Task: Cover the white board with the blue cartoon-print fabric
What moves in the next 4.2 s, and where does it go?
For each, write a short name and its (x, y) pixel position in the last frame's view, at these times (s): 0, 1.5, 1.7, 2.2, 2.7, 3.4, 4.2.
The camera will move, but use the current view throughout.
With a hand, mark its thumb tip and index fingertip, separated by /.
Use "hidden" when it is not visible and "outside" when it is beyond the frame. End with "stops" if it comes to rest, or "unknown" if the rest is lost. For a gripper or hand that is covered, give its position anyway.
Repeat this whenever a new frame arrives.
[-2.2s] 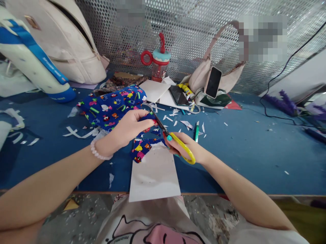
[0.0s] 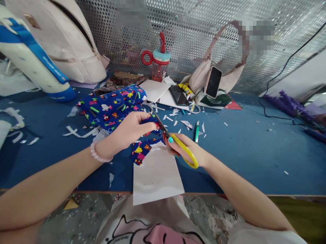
scissors with yellow and red handles: (172, 138) (171, 136) (171, 136) (170, 136) (171, 136) (179, 128) (181, 125)
left hand: (156, 126)/(153, 130) (155, 123)/(152, 129) (154, 122)/(152, 128) (156, 124)/(153, 130) (156, 126)/(154, 132) (160, 131)/(156, 135) (157, 124)/(159, 122)
right hand: (164, 142)/(172, 149) (164, 139)/(173, 149) (164, 139)/(172, 148) (161, 140)/(171, 148) (161, 141)/(172, 148) (177, 123)/(172, 139) (178, 126)/(183, 128)

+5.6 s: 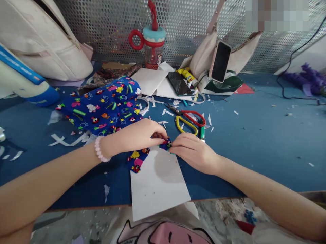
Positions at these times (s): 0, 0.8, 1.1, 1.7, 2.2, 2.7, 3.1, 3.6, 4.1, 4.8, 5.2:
left hand: (163, 141)/(167, 142) (158, 140)/(165, 140) (159, 140)/(165, 140) (159, 142)/(165, 143) (158, 142)/(165, 144) (159, 140)/(162, 144) (156, 150)/(157, 150) unknown
right hand: (175, 151)/(168, 152) (170, 150)/(164, 154) (171, 152)/(164, 156) (176, 150)/(169, 154) (176, 147)/(169, 153) (176, 151)/(167, 155) (168, 150)/(166, 155) (167, 150)/(167, 156) (169, 149)/(166, 154) (171, 151)/(166, 155) (170, 156)/(166, 160)

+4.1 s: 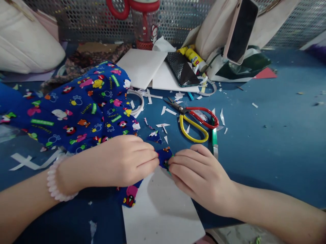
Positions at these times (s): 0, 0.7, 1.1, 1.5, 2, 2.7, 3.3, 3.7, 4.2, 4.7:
small blue cartoon-print fabric piece: (165, 159) (164, 163) (164, 164) (164, 164) (164, 164) (164, 163) (163, 163) (164, 158) (163, 167) (164, 170)
left hand: (152, 160)/(154, 163) (145, 185)/(157, 172) (145, 189)/(154, 178) (143, 177)/(153, 174) (142, 178)/(154, 173) (147, 165)/(154, 166) (150, 154)/(157, 158) stops
right hand: (173, 169)/(169, 174) (177, 177)/(169, 177) (175, 183)/(168, 181) (178, 185)/(168, 181) (177, 186)/(168, 181) (178, 179)/(170, 179) (176, 169)/(169, 173) (179, 158)/(174, 166) (177, 179)/(168, 179) (166, 157)/(160, 161)

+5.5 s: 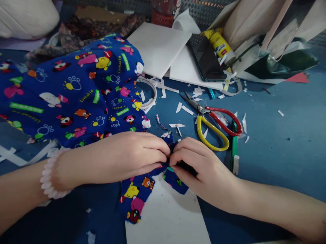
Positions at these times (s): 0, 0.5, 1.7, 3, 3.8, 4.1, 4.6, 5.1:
small blue cartoon-print fabric piece: (176, 179) (175, 183) (173, 183) (176, 168) (181, 167) (180, 168) stops
white board partly covered with fabric: (165, 213) (165, 213) (165, 213) (203, 217) (202, 215) (199, 214) stops
left hand: (164, 162)/(169, 163) (162, 160)/(167, 164) (159, 160)/(163, 167) (147, 206)/(166, 206) (166, 182)/(172, 176) (167, 181)/(172, 178) (167, 183)/(171, 177) (169, 190)/(170, 177)
right hand: (174, 158)/(170, 167) (171, 170)/(166, 177) (166, 169)/(165, 178) (187, 177)/(190, 178) (193, 190)/(186, 183) (188, 188)/(187, 184) (185, 183)/(184, 182) (186, 183)/(182, 181)

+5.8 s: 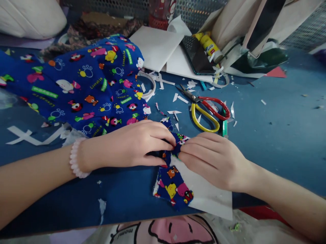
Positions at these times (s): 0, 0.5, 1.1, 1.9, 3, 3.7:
small blue cartoon-print fabric piece: (178, 145) (176, 148) (177, 150) (181, 150) (180, 151) (182, 148)
left hand: (169, 162)/(173, 152) (167, 157)/(173, 149) (166, 149)/(169, 151) (163, 151)/(169, 153) (162, 156)/(168, 163) (162, 143)/(168, 145)
right hand: (184, 157)/(180, 159) (184, 158)/(179, 159) (189, 165)/(181, 167) (190, 141)/(189, 146) (185, 139)/(184, 149) (188, 140)/(185, 149)

